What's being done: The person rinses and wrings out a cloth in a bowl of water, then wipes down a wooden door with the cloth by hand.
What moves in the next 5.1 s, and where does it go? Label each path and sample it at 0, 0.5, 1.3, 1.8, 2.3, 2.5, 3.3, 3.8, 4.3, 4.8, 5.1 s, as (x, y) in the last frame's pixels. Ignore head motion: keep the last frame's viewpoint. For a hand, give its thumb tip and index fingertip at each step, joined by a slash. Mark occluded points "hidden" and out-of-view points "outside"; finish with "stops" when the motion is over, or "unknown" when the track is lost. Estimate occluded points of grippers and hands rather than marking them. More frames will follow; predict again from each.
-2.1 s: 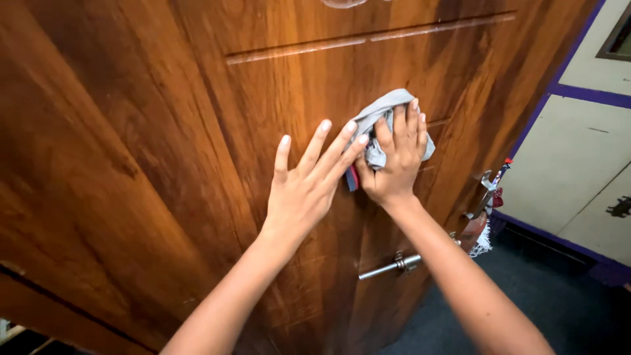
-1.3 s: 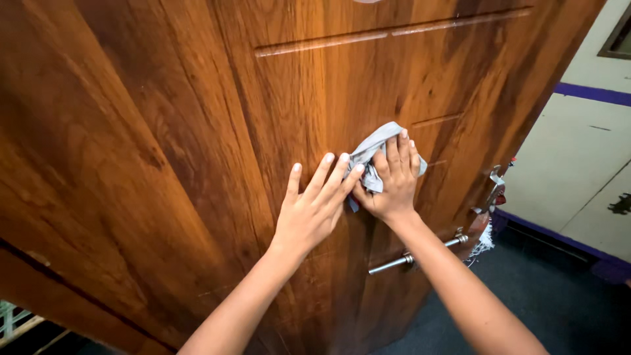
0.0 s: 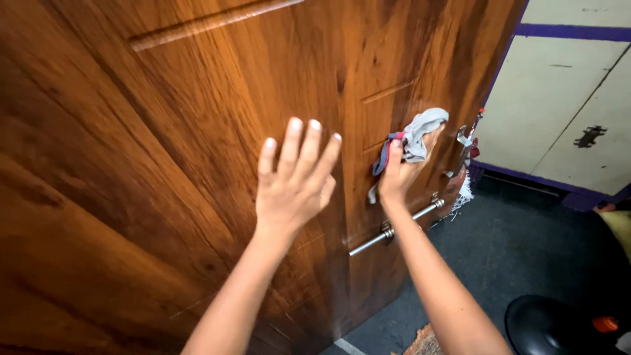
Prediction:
grey cloth with pink and blue trim: (412, 141) (429, 121) (449, 135) (504, 113) (501, 146) (504, 146) (488, 178) (491, 170) (490, 175) (491, 172) (503, 143)
left hand: (322, 168)/(333, 136) (353, 183)/(372, 153) (425, 171)/(431, 153) (432, 159)/(444, 137) (436, 157)/(449, 135) (437, 155)/(450, 133) (442, 154)/(456, 130) (445, 152)/(458, 128) stops
right hand: (390, 144)/(431, 125) (412, 121)/(458, 101) (430, 139)/(471, 125) (494, 114)/(489, 114) (484, 144)/(488, 134) (492, 140)/(491, 134) (476, 172)/(493, 157) (480, 166)/(491, 154) (482, 168)/(493, 155) (484, 165)/(492, 156) (496, 142)/(502, 135)

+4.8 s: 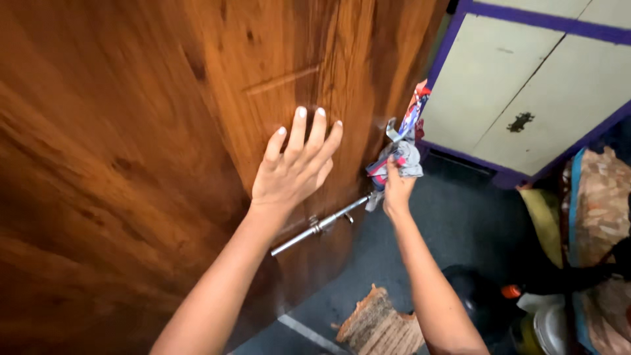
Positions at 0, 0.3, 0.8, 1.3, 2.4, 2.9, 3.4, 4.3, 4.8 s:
grey cloth with pink and blue trim: (396, 164) (405, 133) (416, 106) (341, 148) (284, 150) (230, 169) (240, 190) (84, 202) (138, 260)
left hand: (323, 149)/(333, 121) (322, 146)/(332, 117) (319, 147)/(328, 117) (342, 174)/(333, 128) (175, 184)/(160, 143) (203, 213)/(169, 164) (201, 229)/(190, 213) (56, 304)/(41, 288) (52, 311)/(37, 300)
right hand: (390, 156)/(398, 146) (398, 131)/(404, 124) (400, 114)/(413, 101) (302, 162)/(328, 124) (259, 166)/(294, 130) (216, 183)/(234, 139) (214, 205)/(222, 172) (45, 244)/(71, 169) (112, 275)/(126, 227)

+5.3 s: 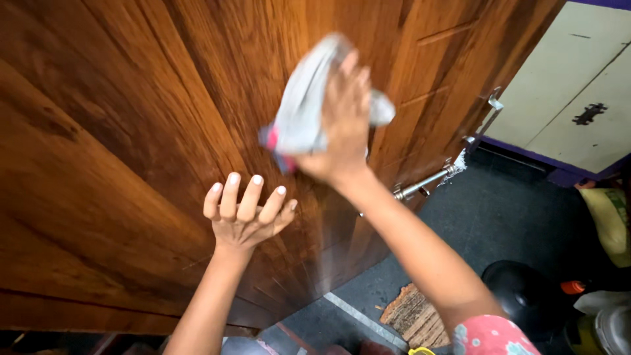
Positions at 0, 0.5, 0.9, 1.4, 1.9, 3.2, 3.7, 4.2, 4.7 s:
grey cloth with pink and blue trim: (315, 106) (373, 73) (332, 146) (348, 154) (417, 151) (265, 200) (175, 137) (186, 214) (155, 188)
left hand: (292, 198)/(282, 185) (306, 196)/(301, 180) (305, 189)/(314, 169) (312, 195)/(324, 171) (312, 193)/(317, 172) (233, 216)/(239, 209) (119, 167)/(125, 148) (138, 221)/(136, 219) (83, 206)/(85, 193)
right hand: (291, 139)/(336, 88) (332, 95)/(415, 52) (306, 173)/(328, 128) (335, 175)/(350, 143) (396, 153)/(404, 150) (263, 226)/(268, 189) (192, 165)/(178, 123) (200, 250)/(191, 199) (170, 202)/(154, 175)

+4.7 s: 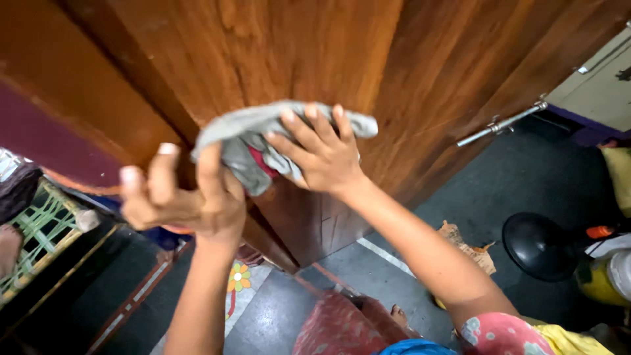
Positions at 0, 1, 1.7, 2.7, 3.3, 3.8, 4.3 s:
grey cloth with pink and blue trim: (271, 140) (439, 179) (446, 177) (423, 130) outside outside outside
left hand: (211, 157)/(214, 142) (441, 210)/(454, 199) (433, 193)/(453, 173) (398, 153)/(410, 135) (535, 26)/outside outside outside
right hand: (277, 156)/(267, 127) (423, 185)/(425, 170) (455, 188)/(467, 174) (414, 157)/(432, 118) (505, 37)/outside outside outside

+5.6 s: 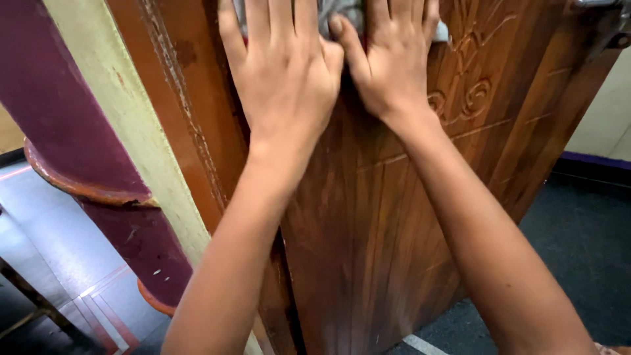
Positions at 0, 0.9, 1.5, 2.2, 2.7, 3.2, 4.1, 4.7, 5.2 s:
grey cloth with pink and blue trim: (337, 16) (338, 57) (374, 38) (388, 106) outside (439, 84) (493, 21) (478, 85) (499, 4)
left hand: (318, 41)/outside (373, 60)/outside (411, 47)/outside (410, 118)/(410, 47) (467, 3)/outside (462, 110)/(483, 38) (514, 42)/outside (496, 103)/(520, 49) (520, 21)/outside
right hand: (336, 30)/outside (359, 83)/(383, 21) (405, 62)/(430, 0) (397, 131)/(429, 80) (443, 44)/outside (450, 126)/(490, 76) (493, 69)/(543, 15) (486, 128)/(523, 80) (504, 56)/(544, 3)

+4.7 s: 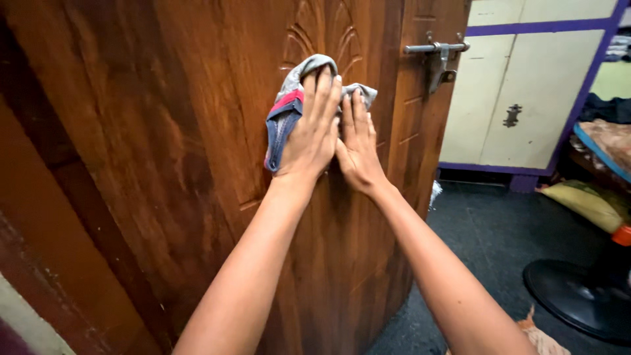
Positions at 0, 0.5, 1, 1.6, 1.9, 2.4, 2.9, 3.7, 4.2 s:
grey cloth with pink and blue trim: (315, 106) (311, 44) (289, 126) (307, 137) (288, 140) (247, 174) (236, 120) (238, 201) (223, 206)
left hand: (333, 118)/(331, 76) (329, 55)/(326, 12) (304, 140)/(299, 101) (313, 151)/(315, 120) (296, 161)/(290, 121) (256, 190)/(249, 157) (254, 132)/(230, 87) (252, 212)/(245, 176) (227, 216)/(215, 182)
right hand: (334, 140)/(348, 98) (331, 81)/(343, 40) (305, 153)/(313, 118) (324, 150)/(338, 123) (302, 158)/(320, 122) (265, 193)/(277, 152) (259, 130)/(265, 90) (258, 220)/(264, 178) (236, 220)/(243, 180)

